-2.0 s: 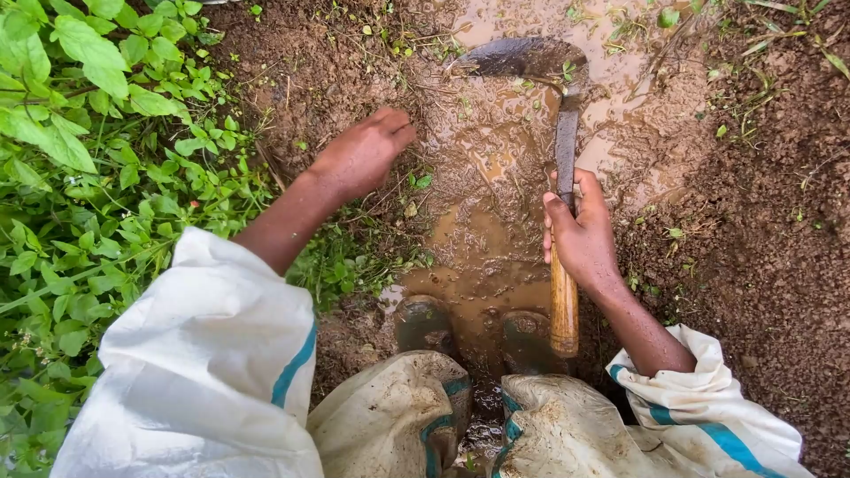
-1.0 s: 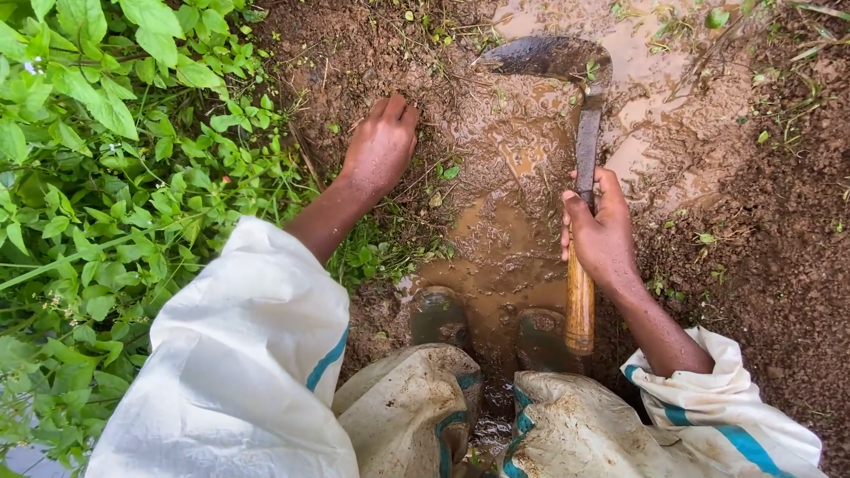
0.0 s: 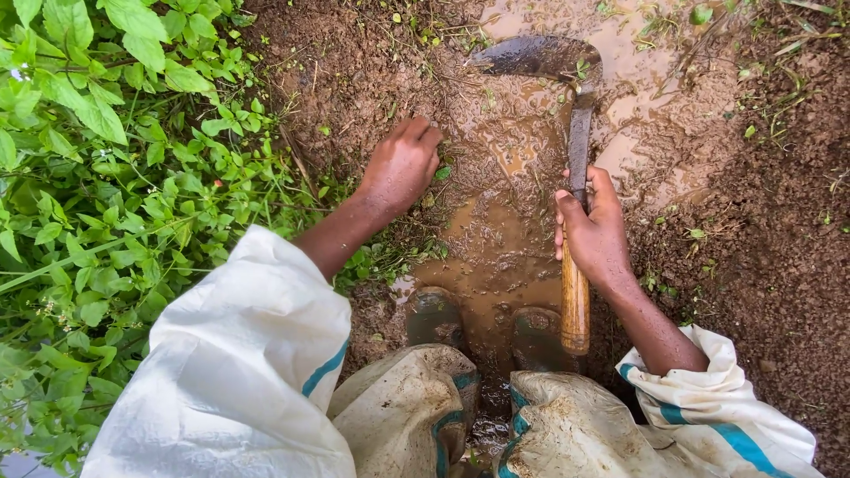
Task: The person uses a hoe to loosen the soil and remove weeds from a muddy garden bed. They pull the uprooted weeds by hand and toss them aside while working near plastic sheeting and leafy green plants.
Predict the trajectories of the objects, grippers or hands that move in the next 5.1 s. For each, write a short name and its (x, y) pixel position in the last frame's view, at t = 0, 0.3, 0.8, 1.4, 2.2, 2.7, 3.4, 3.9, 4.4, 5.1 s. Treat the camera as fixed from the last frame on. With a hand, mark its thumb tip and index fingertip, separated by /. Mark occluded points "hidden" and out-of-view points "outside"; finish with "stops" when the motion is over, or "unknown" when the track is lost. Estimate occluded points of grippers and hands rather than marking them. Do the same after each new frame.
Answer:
curved sickle-like hoe with wooden handle: (578, 150) (581, 152) (583, 154) (589, 156) (575, 139) (568, 148) outside outside hidden hidden
left hand: (432, 150)/(437, 140) (436, 160)/(447, 145) (443, 147)/(445, 149) (441, 147)/(443, 147) (388, 255)/(370, 245) (387, 210)/(401, 187) (99, 269)/(202, 219) outside/(154, 460) (135, 471)/(149, 445) (265, 423)/(283, 450)
right hand: (568, 193)/(567, 174) (569, 195)/(570, 175) (570, 197)/(572, 176) (579, 198)/(578, 178) (569, 180)/(567, 163) (563, 182)/(559, 167) outside outside unknown

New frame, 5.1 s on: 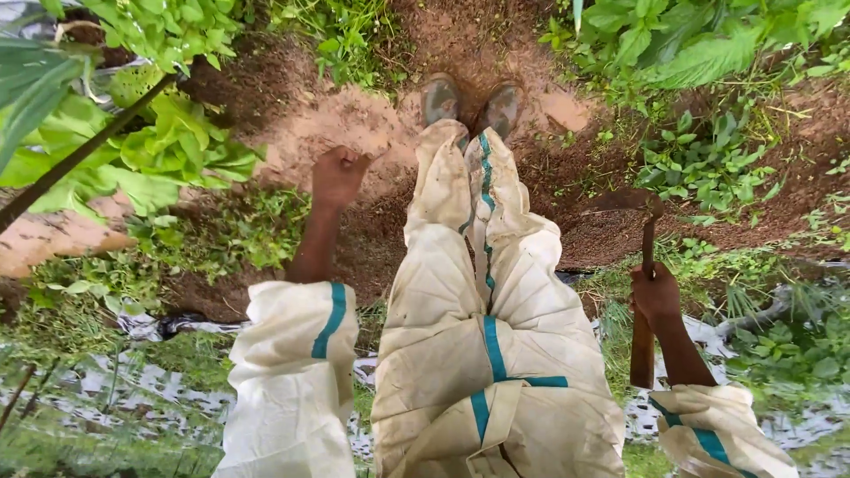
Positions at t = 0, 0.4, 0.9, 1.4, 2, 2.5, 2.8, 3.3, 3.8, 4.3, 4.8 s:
curved sickle-like hoe with wooden handle: (648, 252) (636, 239) (622, 233) (623, 221) (617, 159) (654, 125) (677, 99) (656, 108) (675, 95) (682, 82) (663, 81)
left hand: (368, 163)/(361, 169) (424, 207)/(416, 209) (392, 160)/(397, 169) (402, 196)/(407, 187) (429, 209)/(430, 206) (418, 245)/(418, 250) (424, 227)/(419, 230) (498, 220)/(486, 226) (491, 212)/(487, 215) (483, 203)/(485, 208) (448, 172)/(449, 178)
right hand: (636, 271)/(638, 271) (625, 258)/(625, 260) (613, 254)/(612, 253) (612, 244)/(612, 243) (611, 185)/(610, 183) (654, 150)/(657, 150) (676, 128)/(680, 127) (658, 140)/(663, 138) (678, 122)/(683, 123) (687, 110)/(692, 112) (669, 108)/(671, 111)

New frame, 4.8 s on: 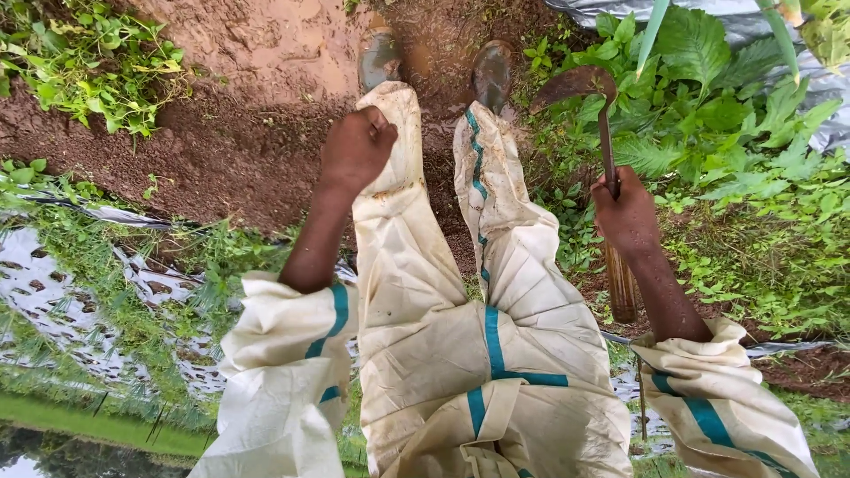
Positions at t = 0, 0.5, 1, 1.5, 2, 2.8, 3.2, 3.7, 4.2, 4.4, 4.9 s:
curved sickle-like hoe with wooden handle: (608, 162) (603, 160) (585, 141) (569, 144) (522, 57) outside outside outside outside outside outside
left hand: (391, 133)/(388, 139) (332, 154)/(339, 138) (361, 119)/(358, 111) (376, 83)/(376, 77) (406, 24)/(410, 10) outside outside outside outside outside outside
right hand: (601, 187)/(599, 189) (594, 189)/(593, 190) (583, 167)/(581, 172) (557, 170)/(558, 176) (515, 79)/(513, 78) outside outside outside outside (470, 4)/outside outside

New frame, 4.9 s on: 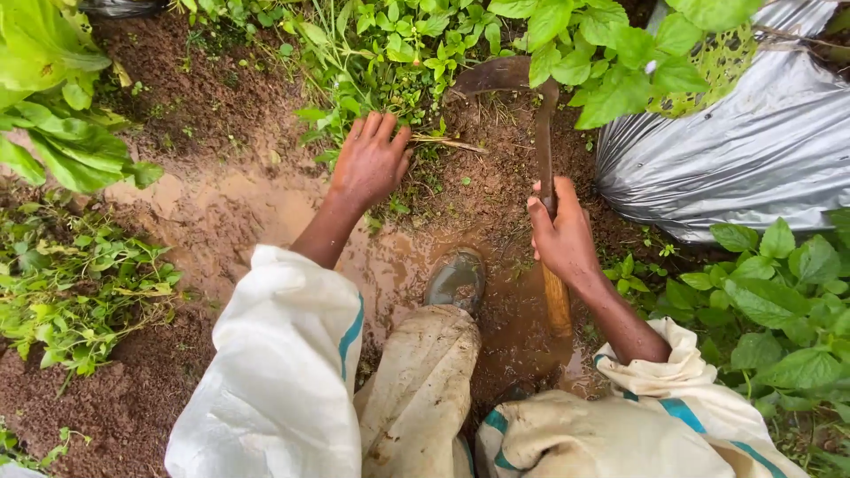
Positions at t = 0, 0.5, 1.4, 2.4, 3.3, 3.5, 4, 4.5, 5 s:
curved sickle-like hoe with wooden handle: (545, 162) (580, 129) (525, 120) (535, 112) (525, 145) (528, 106) (496, 94) (448, 100) (521, 136)
clump of leafy weeds with long grass stalks: (335, 119) (335, 119) (335, 119) (335, 119) (326, 110) (323, 114) (317, 129) stops
small broad-leaved weed sprigs: hidden hidden hidden hidden hidden (391, 78) (391, 78) (393, 101) (407, 129)
left hand: (406, 149)/(404, 134) (398, 176)/(390, 172) (412, 99)/(408, 76) (399, 108)/(403, 92) (402, 125)/(399, 111) (401, 129)/(400, 119) (397, 122)/(390, 121) (389, 147)/(382, 133) (402, 150)/(398, 125)
right hand: (533, 200)/(534, 189) (576, 185)/(566, 174) (510, 158)/(513, 151) (510, 157)/(512, 158) (522, 177)/(518, 174) (529, 145)/(526, 138) (498, 124)/(496, 117) (469, 129)/(456, 106) (522, 166)/(525, 156)

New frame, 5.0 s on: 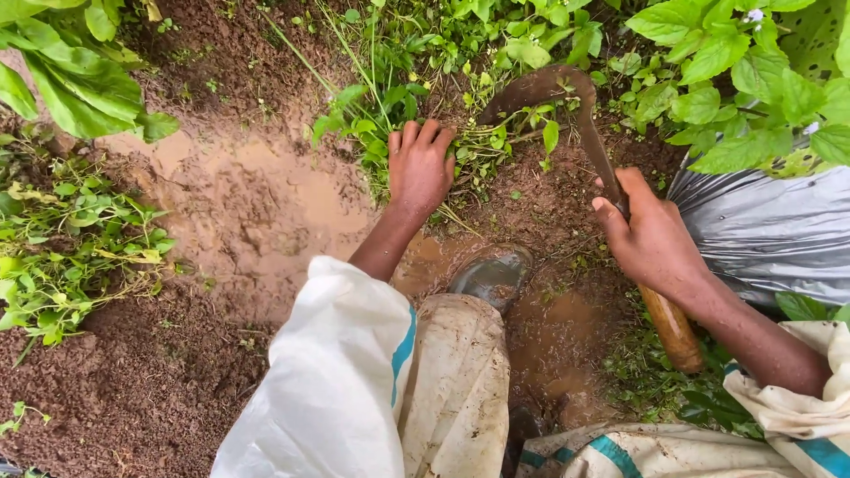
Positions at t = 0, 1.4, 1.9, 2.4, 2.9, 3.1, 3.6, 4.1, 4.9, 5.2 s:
curved sickle-like hoe with wooden handle: (603, 173) (688, 135) (669, 152) (616, 186) (584, 175) (584, 171) (598, 171) (587, 168) (549, 223) (562, 182)
small broad-leaved weed sprigs: (485, 143) (484, 138) (499, 215) (475, 201) (443, 219) stops
left hand: (451, 155)/(453, 129) (477, 138)/(476, 124) (467, 181)/(506, 178) (450, 197)/(453, 193) (473, 157)/(464, 119) (447, 147)/(449, 130) (443, 137)/(447, 139) (450, 143)/(450, 145) (444, 173)/(446, 163) (443, 172)/(446, 164)
right hand: (599, 204)/(601, 193) (667, 165)/(671, 150) (652, 188)/(650, 180) (614, 218)/(607, 200) (580, 204)/(576, 187) (580, 199)/(575, 185) (595, 200)/(591, 191) (579, 198)/(577, 190) (552, 247)/(549, 239) (556, 210)/(554, 202)

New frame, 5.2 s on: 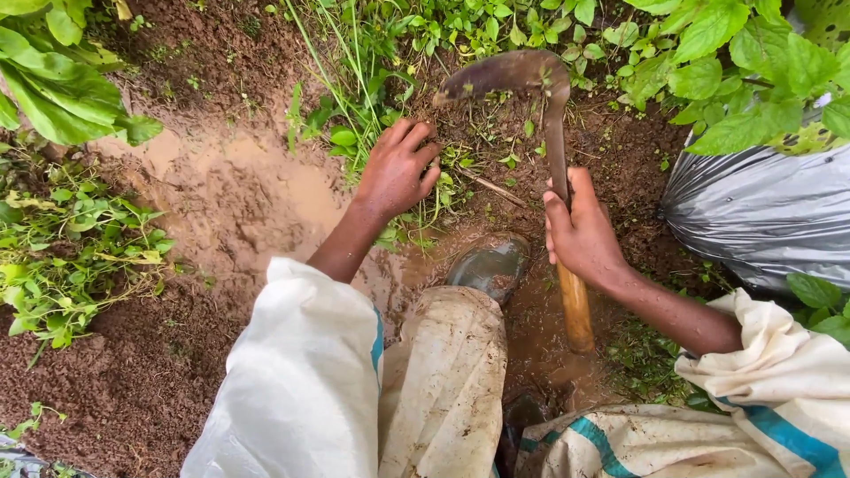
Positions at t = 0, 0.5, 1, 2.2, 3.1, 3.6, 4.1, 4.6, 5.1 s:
curved sickle-like hoe with wooden handle: (558, 166) (554, 191) (536, 116) (542, 156) (543, 190) (568, 192) (596, 179) (640, 148) (621, 178)
clump of leafy weeds with long grass stalks: (353, 117) (353, 117) (353, 117) (323, 146) (333, 204) stops
left hand: (435, 160)/(438, 151) (432, 159)/(434, 152) (420, 168)/(422, 158) (417, 176)/(393, 157) (436, 185)/(436, 157) (443, 192)/(445, 171) (457, 206)/(453, 190) (459, 187)/(457, 177) (463, 189)/(459, 182)
right hand: (552, 196)/(550, 188) (554, 217)/(552, 205) (529, 150)/(524, 136) (546, 186)/(542, 167) (542, 215)/(542, 199) (564, 216)/(567, 206) (594, 207)/(593, 191) (633, 187)/(643, 160) (617, 220)/(621, 202)

